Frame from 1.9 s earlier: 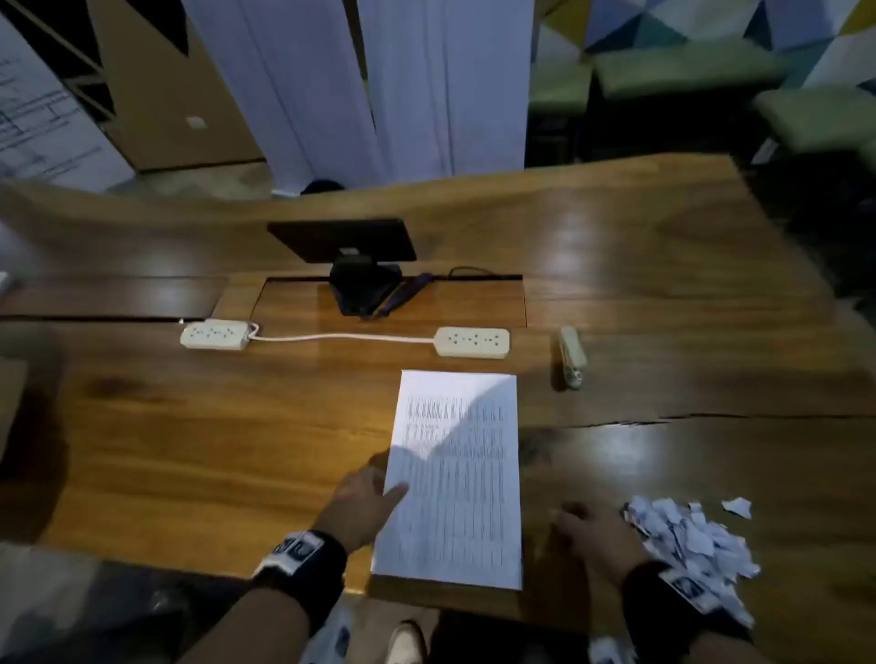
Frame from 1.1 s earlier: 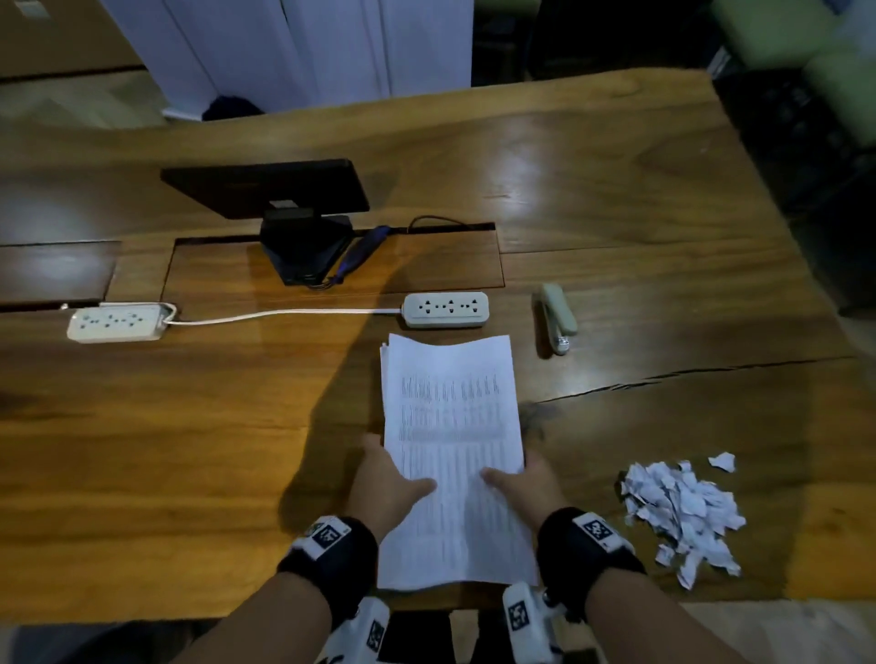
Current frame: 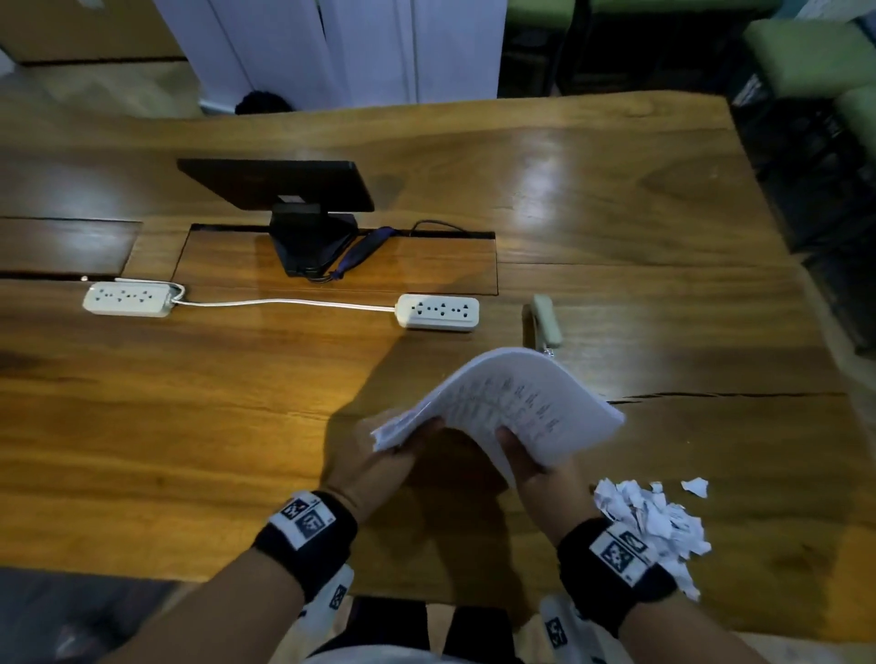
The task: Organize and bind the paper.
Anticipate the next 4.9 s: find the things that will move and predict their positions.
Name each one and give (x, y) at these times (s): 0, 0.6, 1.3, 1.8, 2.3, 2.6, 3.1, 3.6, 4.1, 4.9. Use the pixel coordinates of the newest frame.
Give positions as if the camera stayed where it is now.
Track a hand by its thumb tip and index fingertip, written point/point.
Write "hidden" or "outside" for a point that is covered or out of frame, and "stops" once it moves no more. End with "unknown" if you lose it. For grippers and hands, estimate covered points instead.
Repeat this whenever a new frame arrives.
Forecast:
stack of printed paper sheets: (500, 404) (488, 403) (498, 423) (504, 400) (521, 396) (506, 406) (515, 341) (507, 359) (484, 342) (444, 306)
pale green stapler: (546, 324) (546, 324) (546, 324) (546, 324) (546, 324) (546, 324) (546, 324) (546, 324) (546, 324) (575, 309)
left hand: (439, 425)/(435, 400) (437, 438)/(435, 391) (445, 409)/(460, 398) (452, 402)/(455, 380) (443, 406)/(456, 346) (446, 378)/(458, 346) (451, 354)/(456, 326) (465, 383)/(452, 356) (437, 358)/(435, 333) (401, 330)/(401, 315)
right hand: (500, 432)/(507, 416) (504, 441)/(513, 417) (521, 447)/(525, 420) (522, 424)/(531, 422) (555, 417)/(558, 389) (555, 405)/(552, 377) (545, 389)/(539, 359) (522, 385)/(525, 364) (539, 396)/(529, 376) (558, 297)/(583, 293)

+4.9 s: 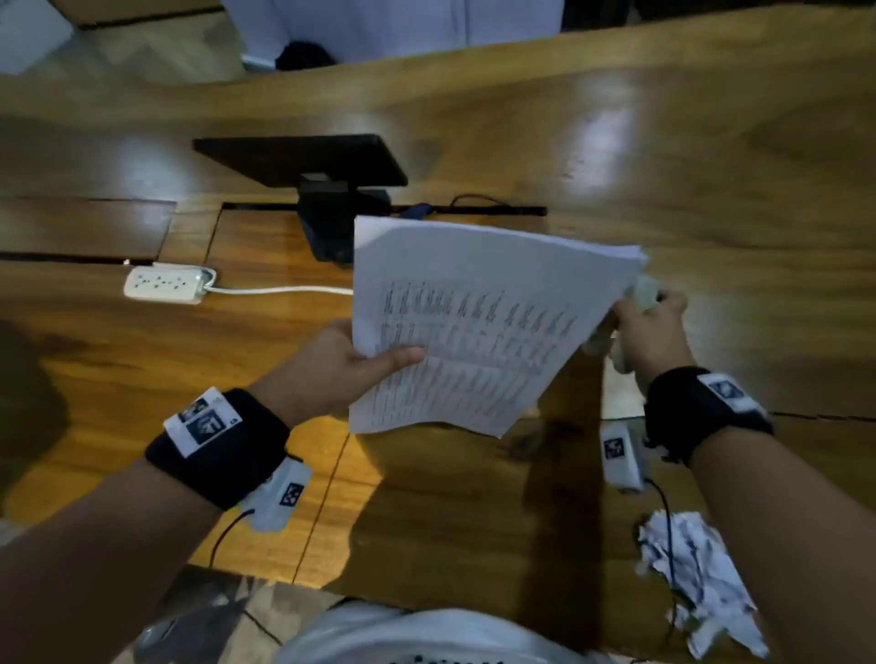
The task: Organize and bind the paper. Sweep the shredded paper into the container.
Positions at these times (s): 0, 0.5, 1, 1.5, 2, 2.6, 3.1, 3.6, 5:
stack of printed paper sheets: (472, 326) (501, 361) (535, 403) (577, 455) (571, 449) (553, 486) (465, 464) (474, 462) (474, 453)
pale green stapler: (638, 312) (686, 328) (813, 369) hidden hidden outside (631, 343) (616, 348) (616, 348)

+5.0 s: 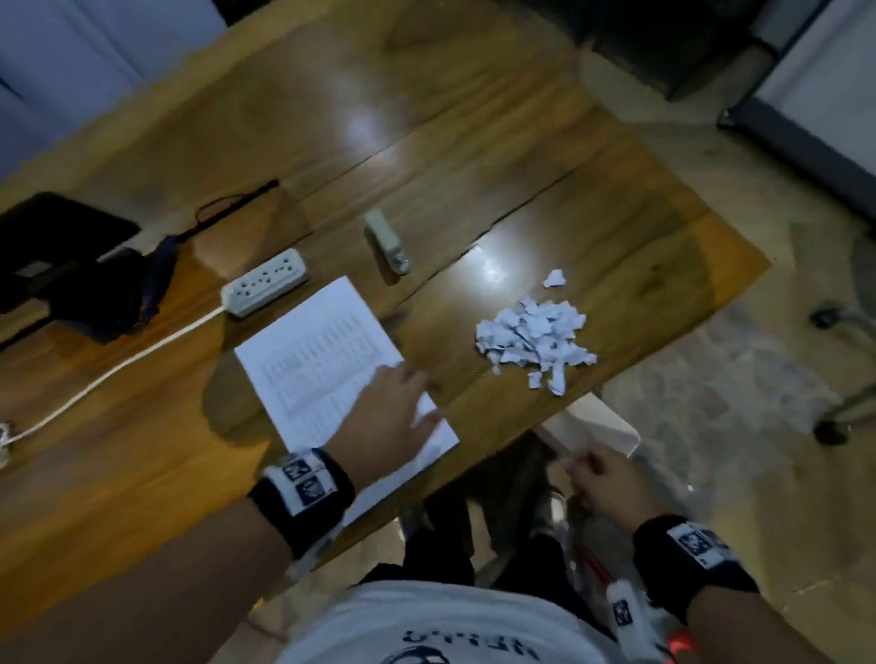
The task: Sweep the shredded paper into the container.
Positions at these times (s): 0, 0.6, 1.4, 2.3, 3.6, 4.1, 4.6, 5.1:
translucent white plastic container: (595, 429) (595, 429) (631, 434) (603, 450) (601, 423) (596, 426) stops
left hand: (441, 409)/(434, 390) (672, 378)/(674, 310) (677, 385)/(662, 316) (562, 384)/(552, 349) (574, 371)/(544, 334) (567, 392)/(546, 358) (568, 393)/(574, 393) (573, 392)/(561, 362)
right hand: (566, 464)/(568, 469) (696, 489)/(696, 502) (647, 457)/(650, 462) (673, 440)/(669, 443) (648, 401)/(642, 404) (647, 403)/(642, 411) (648, 408)/(639, 409) (645, 409)/(642, 416)

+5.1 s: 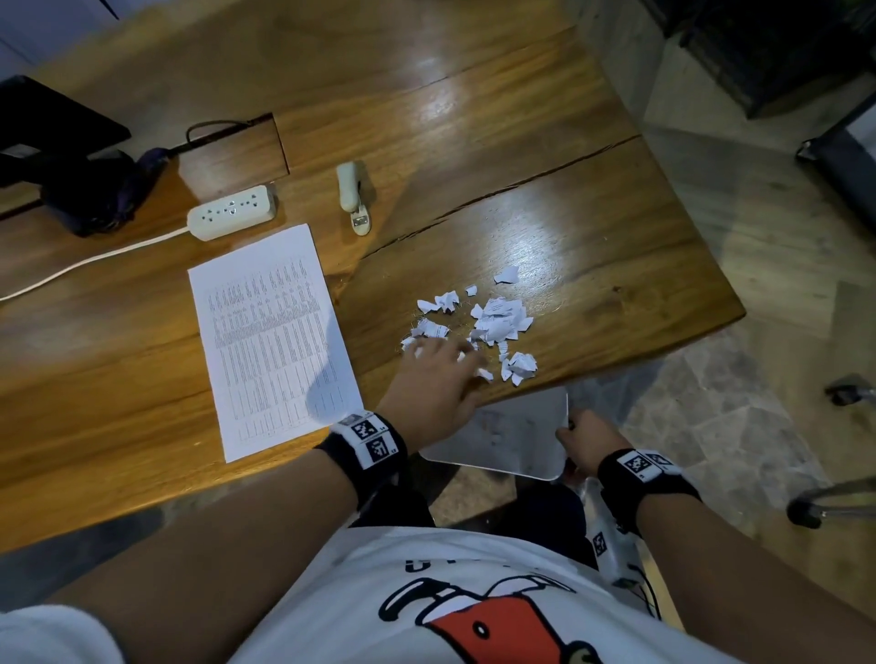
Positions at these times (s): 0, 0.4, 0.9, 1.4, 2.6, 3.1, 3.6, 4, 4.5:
pile of shredded paper: (479, 329) (481, 332) (489, 338) (494, 336) (497, 335) (507, 344) stops
translucent white plastic container: (506, 435) (504, 436) (514, 436) (507, 438) (516, 437) (517, 440) (494, 439) (520, 440) (527, 440)
left hand: (480, 392)/(482, 361) (453, 400)/(451, 371) (493, 428)/(486, 368) (462, 398)/(429, 345) (494, 410)/(483, 350) (501, 413)/(482, 351) (447, 378)/(412, 325) (494, 470)/(489, 400) (492, 490)/(492, 421)

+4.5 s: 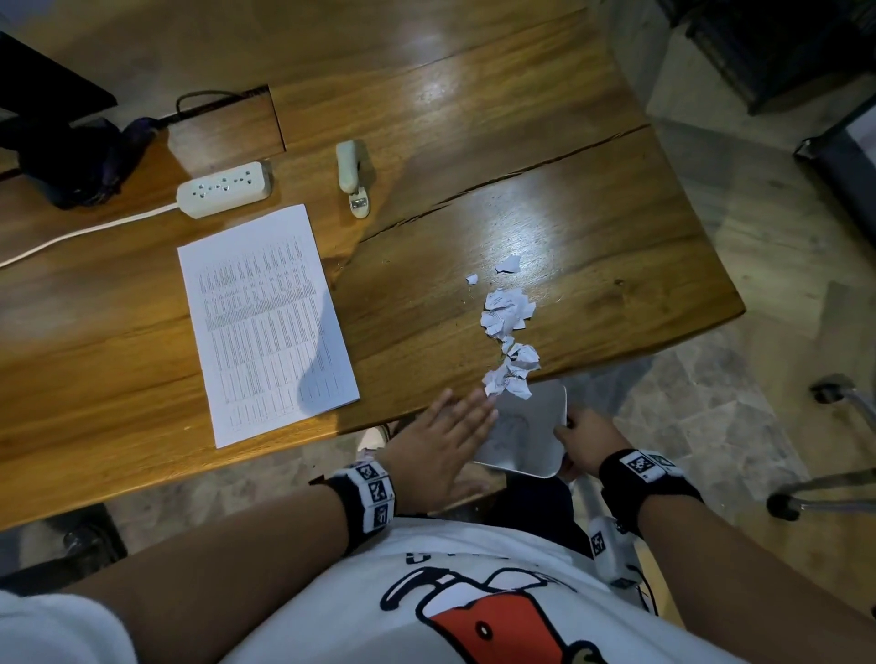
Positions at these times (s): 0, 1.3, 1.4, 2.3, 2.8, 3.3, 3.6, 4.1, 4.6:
pile of shredded paper: (509, 340) (508, 326) (509, 326) (521, 311) (526, 376) (521, 377) (532, 410) (528, 427) (527, 427)
translucent white plastic container: (523, 431) (548, 424) (549, 421) (526, 418) (541, 420) stops
left hand: (488, 480)/(489, 412) (522, 443)/(520, 375) (517, 452)/(520, 387) (529, 369)/(511, 309) (525, 401)/(523, 341) (518, 395)/(500, 334) (512, 425)/(512, 359) (534, 434)/(526, 368) (520, 461)/(518, 393)
right hand: (562, 429)/(553, 437) (583, 430)/(578, 443) (584, 427)/(583, 441) (578, 418)/(578, 429) (582, 419)/(575, 428) (586, 410)/(578, 418) (583, 408)/(577, 420) (573, 418)/(568, 431) (580, 418)/(572, 424)

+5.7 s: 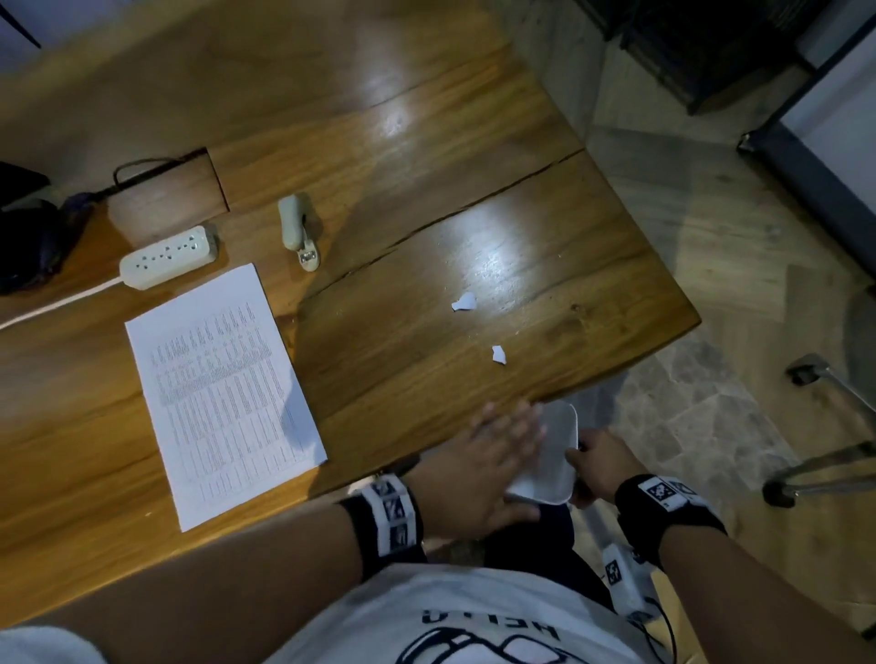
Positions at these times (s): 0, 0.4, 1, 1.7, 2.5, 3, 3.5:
pile of shredded paper: (497, 458) (501, 448) (523, 457) (487, 460) (503, 455) (512, 452) (519, 435)
translucent white plastic container: (547, 455) (512, 449) (544, 448) (503, 458) (523, 469) (534, 473) (534, 448)
left hand: (529, 502)/(534, 425) (510, 381)/(486, 318) (531, 487)/(523, 411) (460, 412)/(438, 352) (480, 502)/(502, 463) (464, 452)/(447, 370) (465, 435)/(443, 366)
right hand: (565, 453)/(561, 464) (576, 450)/(571, 461) (578, 452)/(570, 465) (571, 459)/(562, 470) (560, 464)/(555, 474) (568, 534)/(558, 534) (553, 497)/(556, 502)

